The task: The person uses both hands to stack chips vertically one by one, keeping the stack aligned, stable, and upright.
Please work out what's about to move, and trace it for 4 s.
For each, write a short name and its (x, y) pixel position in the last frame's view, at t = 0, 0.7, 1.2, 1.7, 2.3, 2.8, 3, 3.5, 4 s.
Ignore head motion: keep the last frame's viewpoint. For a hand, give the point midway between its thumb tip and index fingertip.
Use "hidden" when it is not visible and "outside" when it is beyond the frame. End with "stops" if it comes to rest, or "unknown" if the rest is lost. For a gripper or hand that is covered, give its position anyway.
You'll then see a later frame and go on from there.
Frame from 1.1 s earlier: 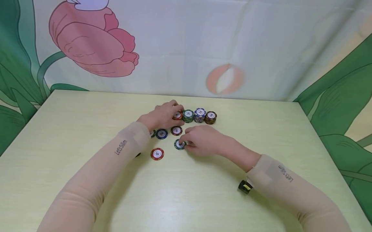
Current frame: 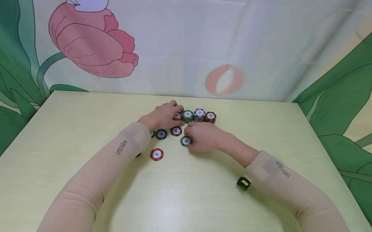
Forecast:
green poker chip: (186, 141) (189, 122) (189, 116) stops
left hand: (180, 117) (180, 117) (181, 118) (180, 118) (181, 117) (181, 117) (180, 118) (176, 117) (171, 117)
right hand: (186, 139) (188, 123) (187, 117) (186, 117) (185, 115) (184, 115) (184, 112) (177, 136) (167, 148)

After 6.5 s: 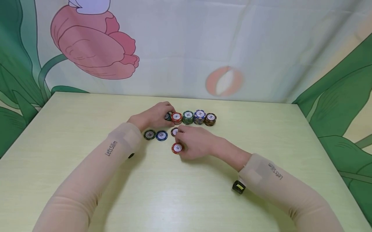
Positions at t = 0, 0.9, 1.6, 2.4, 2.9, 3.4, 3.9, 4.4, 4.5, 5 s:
red poker chip: (177, 148) (180, 121) (179, 119) (177, 117) stops
brown poker chip: (175, 132) (175, 132) (175, 132) (175, 132) (175, 132) (175, 132) (175, 132) (181, 133) (184, 134) (197, 135)
left hand: (172, 119) (171, 119) (171, 120) (171, 120) (171, 120) (171, 120) (172, 119) (179, 117) (182, 116) (193, 116)
right hand: (178, 145) (179, 122) (177, 120) (175, 119) (174, 119) (174, 117) (177, 130) (181, 135) (183, 135) (194, 136)

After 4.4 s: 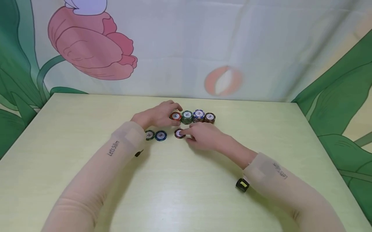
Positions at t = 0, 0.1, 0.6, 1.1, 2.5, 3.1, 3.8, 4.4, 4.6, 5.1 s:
brown poker chip: (180, 133) (183, 134) (196, 136) (206, 136) (214, 136) (215, 123) (211, 117) stops
left hand: (178, 117) (181, 117) (192, 116) (196, 118) (199, 120) (200, 121) (199, 121) (200, 121) (200, 121) (198, 118)
right hand: (180, 135) (183, 136) (193, 136) (202, 136) (209, 136) (209, 124) (206, 119) stops

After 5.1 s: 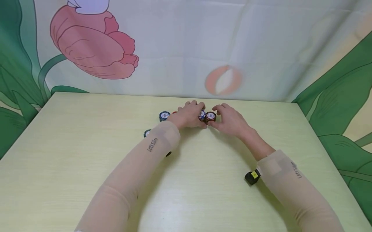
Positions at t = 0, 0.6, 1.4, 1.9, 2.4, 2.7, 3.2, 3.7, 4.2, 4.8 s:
green poker chip: (147, 133) (147, 133) (147, 133) (150, 134) (150, 133) (150, 134) (150, 131) (166, 121) (180, 116) (186, 114)
left hand: (199, 118) (185, 112) (157, 128) (151, 132) (149, 134) (149, 134) (148, 131) (162, 123) (175, 118) (180, 117)
right hand: (204, 117) (200, 116) (188, 114) (185, 116) (187, 120) stops

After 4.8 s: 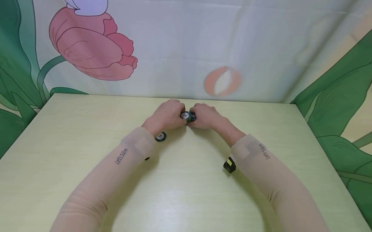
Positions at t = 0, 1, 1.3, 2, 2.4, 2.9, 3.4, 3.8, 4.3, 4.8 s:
blue poker chip: (160, 137) (160, 137) (160, 137) (160, 137) (160, 137) (161, 136) (161, 135) (161, 136) (156, 131) (159, 120)
left hand: (179, 119) (180, 118) (180, 118) (172, 119) (160, 129) (159, 135) (159, 137) (157, 137) (153, 132) (156, 122)
right hand: (186, 122) (187, 121) (187, 121) (185, 119) (178, 116) (171, 118) (169, 121) stops

